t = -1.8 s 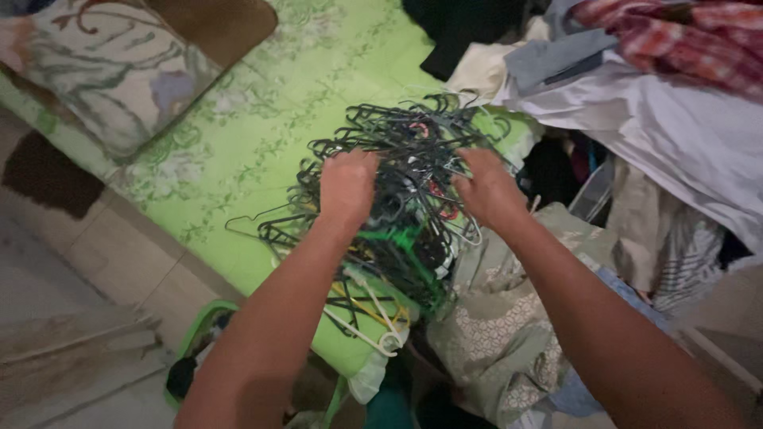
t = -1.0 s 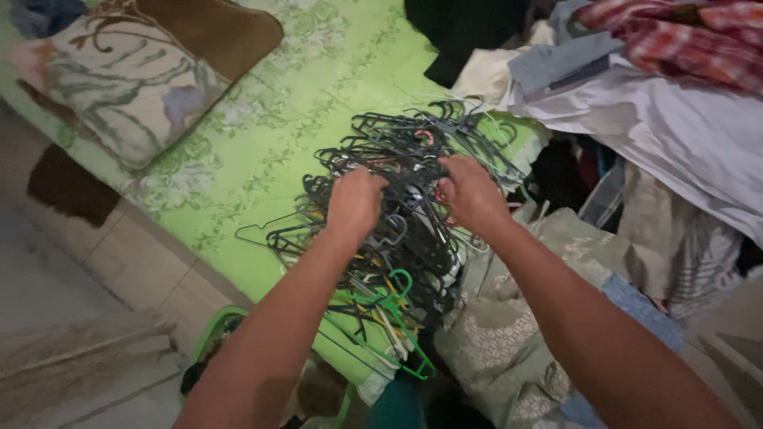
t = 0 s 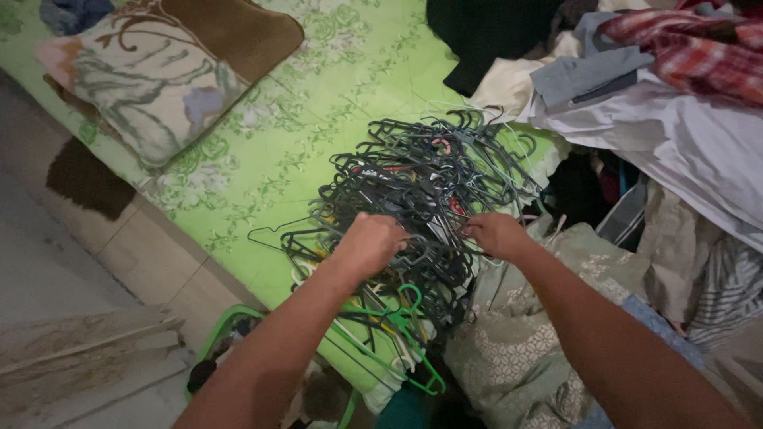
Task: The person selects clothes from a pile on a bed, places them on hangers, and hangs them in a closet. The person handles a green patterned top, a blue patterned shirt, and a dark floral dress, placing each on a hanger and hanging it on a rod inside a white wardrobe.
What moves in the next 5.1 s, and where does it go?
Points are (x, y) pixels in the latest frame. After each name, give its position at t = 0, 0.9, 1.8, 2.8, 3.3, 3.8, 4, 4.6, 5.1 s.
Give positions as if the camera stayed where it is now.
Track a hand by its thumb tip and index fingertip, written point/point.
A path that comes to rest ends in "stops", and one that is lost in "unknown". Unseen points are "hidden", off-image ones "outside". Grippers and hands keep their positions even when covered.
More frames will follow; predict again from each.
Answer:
black plastic hanger: (427, 241) (431, 207) (517, 201) outside outside outside outside outside outside
green patterned top: (531, 328) (531, 328) (531, 328) (531, 328) (531, 328) (531, 328) (531, 328) (523, 338) (697, 331)
left hand: (401, 248)/(401, 246) (380, 208)/(384, 200) (458, 178)/(466, 164) (743, 326)/(762, 296) (760, 364)/(734, 337) (698, 394)/(680, 367) (647, 383)/(621, 353) (577, 368)/(572, 364) outside
right hand: (467, 232)/(467, 229) (470, 222)/(470, 218) (557, 220)/(552, 207) outside outside outside outside outside outside

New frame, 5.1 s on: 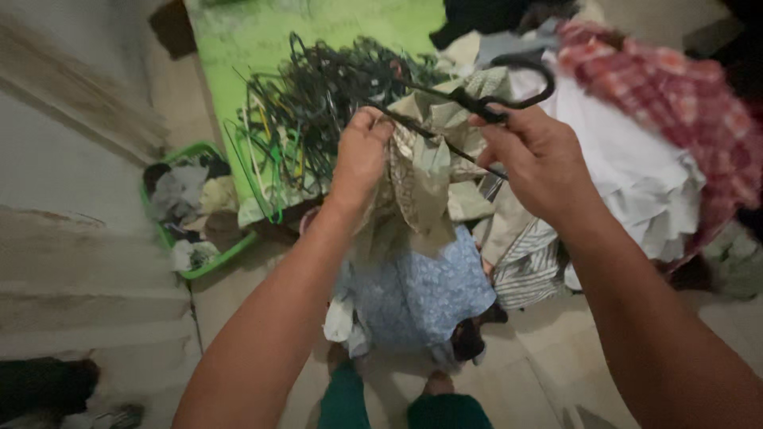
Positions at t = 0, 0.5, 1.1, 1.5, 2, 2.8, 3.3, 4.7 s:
black plastic hanger: (444, 119) (545, 19) outside (449, 5) outside outside outside (470, 31)
green patterned top: (417, 173) (460, 139) (450, 183) (407, 164) (432, 126) (457, 133) (437, 137) (397, 163)
left hand: (390, 121)/(393, 123) (434, 14)/(436, 35) (434, 142)/(427, 97) (360, 106)/(384, 96) outside outside (341, 4)/outside (333, 2)/outside
right hand: (486, 131)/(475, 119) outside outside (515, 28)/(501, 27) (491, 49)/(492, 4) (553, 1)/outside (559, 38)/(551, 25) (479, 89)/(505, 151)

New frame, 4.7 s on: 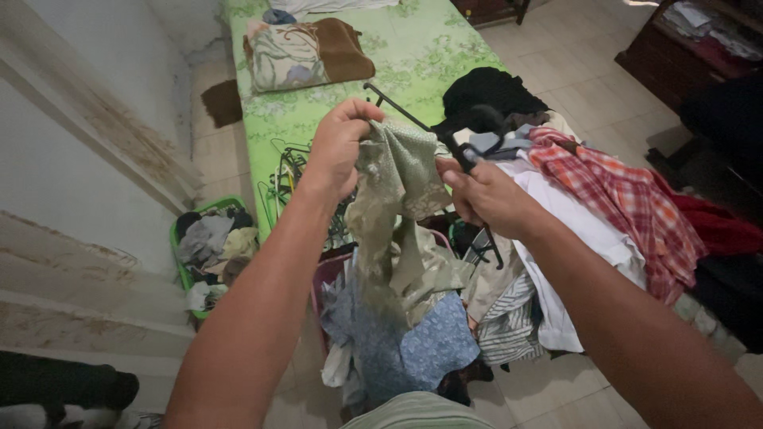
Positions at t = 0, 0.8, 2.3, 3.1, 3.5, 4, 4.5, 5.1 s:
black plastic hanger: (444, 149) (449, 163) (464, 169) (468, 178) (459, 171) (454, 183) (455, 175) (459, 188)
green patterned top: (399, 220) (412, 247) (375, 256) (376, 256) (378, 250) (383, 249) (383, 243) (385, 251)
left hand: (371, 131)/(378, 119) (420, 179)/(419, 177) (356, 144)/(354, 144) (366, 150)/(364, 151) (370, 144)/(371, 134) (359, 126)/(349, 129) (358, 141)/(364, 122) (357, 150)/(349, 153)
right hand: (448, 178)/(465, 214) (436, 166)/(426, 175) (493, 160)/(496, 188) (499, 168)/(489, 186) (491, 166)/(473, 174) (475, 174)/(480, 201) (479, 164)/(466, 166) (475, 177)/(488, 213)

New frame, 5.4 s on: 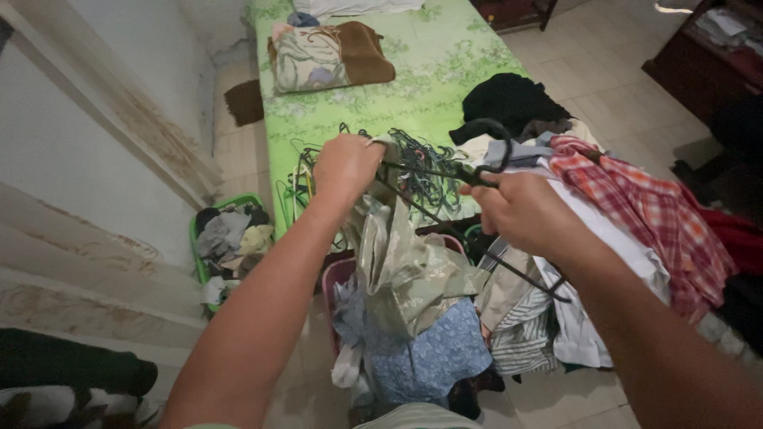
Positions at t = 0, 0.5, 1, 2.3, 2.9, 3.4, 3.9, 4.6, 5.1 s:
black plastic hanger: (463, 200) (465, 204) (472, 174) (416, 157) (463, 159) (514, 128) (524, 111) (513, 100) (553, 20)
green patterned top: (403, 256) (408, 243) (427, 230) (411, 217) (431, 227) (431, 195) (449, 202) (438, 207) (453, 94)
left hand: (379, 147)/(369, 155) (407, 134)/(393, 154) (438, 156)/(441, 137) (377, 146)/(379, 127) (421, 151)/(424, 133) (356, 99)/(360, 86) (422, 124)/(427, 115) (436, 115)/(420, 110) outside
right hand: (476, 190)/(484, 223) (482, 194)/(491, 223) (480, 165)/(480, 185) (533, 144)/(531, 139) (488, 148)/(474, 131) (538, 107)/(535, 113) (550, 81)/(547, 83) (549, 59)/(540, 63) (649, 28)/outside

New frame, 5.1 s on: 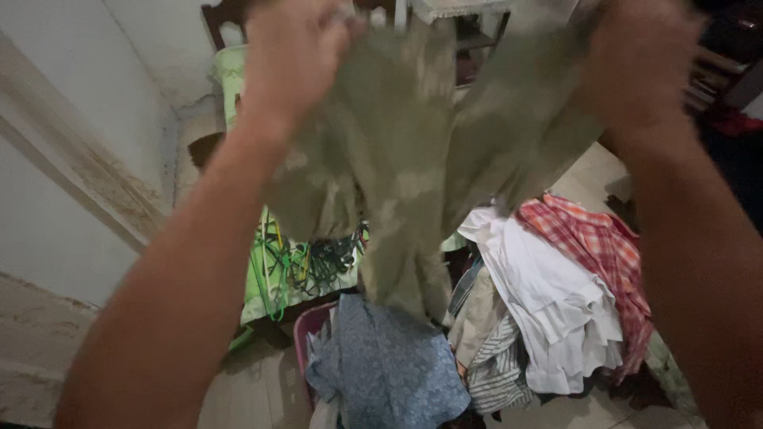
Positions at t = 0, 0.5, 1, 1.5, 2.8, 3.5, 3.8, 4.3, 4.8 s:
black plastic hanger: (485, 79) (515, 0) (547, 85) (654, 188) hidden hidden hidden hidden hidden
green patterned top: (411, 137) (418, 142) (449, 212) (500, 243) outside outside hidden hidden hidden
left hand: (347, 29)/(331, 25) (389, 3)/outside (456, 111)/(451, 101) (549, 186)/(548, 175) unknown
right hand: (561, 85)/(562, 52) (524, 77)/(527, 70) (595, 130)/(605, 114) (725, 226)/(760, 194) unknown

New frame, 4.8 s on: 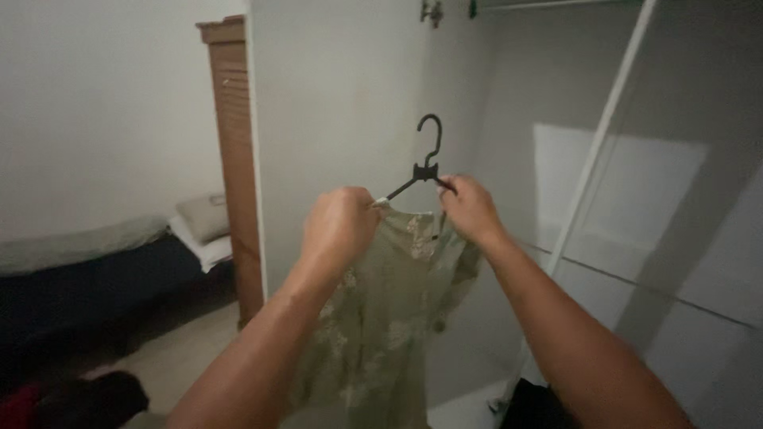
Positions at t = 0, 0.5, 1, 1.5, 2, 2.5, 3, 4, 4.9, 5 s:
black plastic hanger: (423, 191) (453, 173) (455, 134) (461, 109) (465, 92) (504, 70) (560, 55) (542, 50) stops
green patterned top: (381, 310) (417, 277) (417, 228) (436, 201) (428, 193) (456, 180) (511, 163) (511, 163) (512, 152) (518, 151)
left hand: (379, 213)/(372, 214) (417, 185)/(405, 189) (422, 149)/(416, 154) (436, 117)/(429, 121) (441, 96)/(436, 93) (479, 82)/(477, 89) (530, 66)/(537, 59) (514, 74)/(513, 73) (499, 64)/(497, 54) (505, 72)/(499, 59)
right hand: (440, 188)/(441, 183) (462, 167)/(464, 171) (469, 138)/(474, 136) (467, 120)/(481, 99) (443, 100)/(445, 88) (490, 81)/(489, 76) (550, 61)/(549, 58) (532, 60)/(526, 53) (527, 126)/(527, 114) (522, 152)/(519, 136)

